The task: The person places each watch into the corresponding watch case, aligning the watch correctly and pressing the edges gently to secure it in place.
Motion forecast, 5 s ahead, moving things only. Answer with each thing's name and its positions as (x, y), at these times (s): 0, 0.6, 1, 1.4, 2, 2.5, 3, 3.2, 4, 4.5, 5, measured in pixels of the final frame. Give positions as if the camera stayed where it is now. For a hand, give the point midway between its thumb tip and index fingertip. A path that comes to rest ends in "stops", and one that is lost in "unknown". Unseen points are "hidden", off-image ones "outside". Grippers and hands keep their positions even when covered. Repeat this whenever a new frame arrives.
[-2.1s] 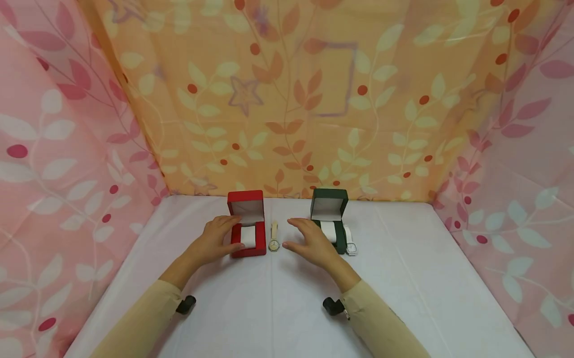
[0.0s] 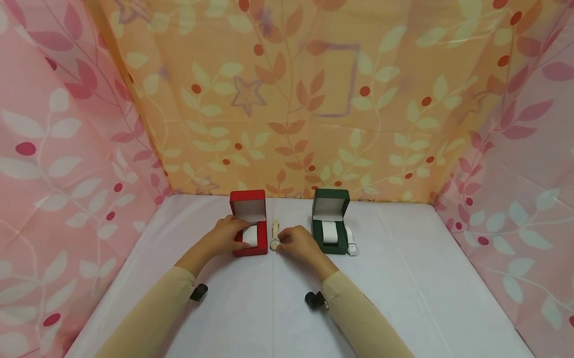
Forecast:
round gold watch with cream strap: (275, 243) (275, 242) (275, 239) (277, 237) (282, 236) (290, 234) (297, 234) (298, 233) (301, 233) (298, 229) (295, 224)
white watch cushion: (250, 236) (250, 234) (250, 232) (249, 230) (252, 232) (261, 240) (278, 241) (282, 240) (291, 238) (292, 236) (289, 232)
left hand: (249, 237) (248, 236) (248, 234) (247, 232) (250, 235) (261, 243) (276, 244) (281, 244) (290, 241) (290, 238) (287, 234)
right hand: (276, 245) (275, 245) (276, 242) (278, 239) (283, 237) (290, 235) (298, 234) (300, 234) (302, 232) (304, 234) (300, 238)

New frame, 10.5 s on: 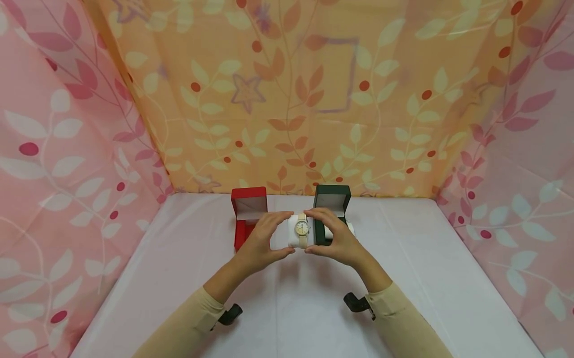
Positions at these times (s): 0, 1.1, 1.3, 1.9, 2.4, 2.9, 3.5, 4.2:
right hand: (305, 233) (302, 234) (301, 233) (300, 231) (300, 232) (297, 231) (292, 227) (291, 227)

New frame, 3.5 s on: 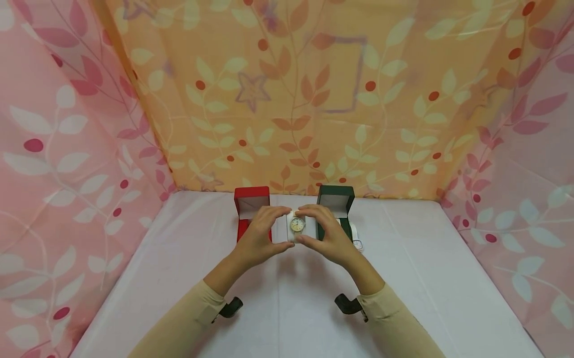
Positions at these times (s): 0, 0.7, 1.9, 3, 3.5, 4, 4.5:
round gold watch with cream strap: (297, 226) (299, 226) (297, 228) (292, 228) (286, 230) (276, 229) (267, 228)
white watch cushion: (300, 228) (299, 228) (297, 228) (292, 228) (285, 230) (276, 230) (267, 229)
left hand: (291, 229) (292, 230) (290, 231) (286, 230) (279, 232) (269, 231) (260, 230)
right hand: (295, 228) (295, 228) (294, 231) (297, 228) (290, 231) (281, 230) (273, 229)

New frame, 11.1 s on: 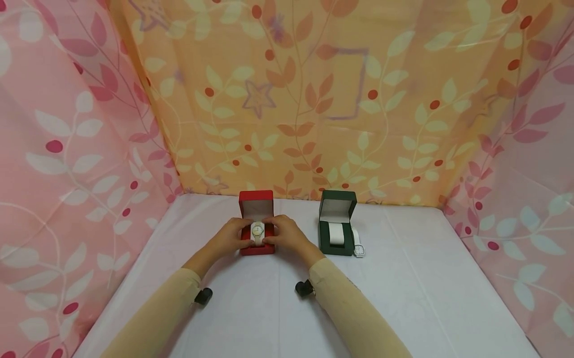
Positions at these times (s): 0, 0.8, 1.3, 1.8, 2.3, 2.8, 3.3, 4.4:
left hand: (252, 234) (245, 229) (235, 226) (230, 215) (232, 206) (237, 200) stops
right hand: (261, 232) (262, 229) (269, 224) (276, 213) (274, 202) (271, 196) stops

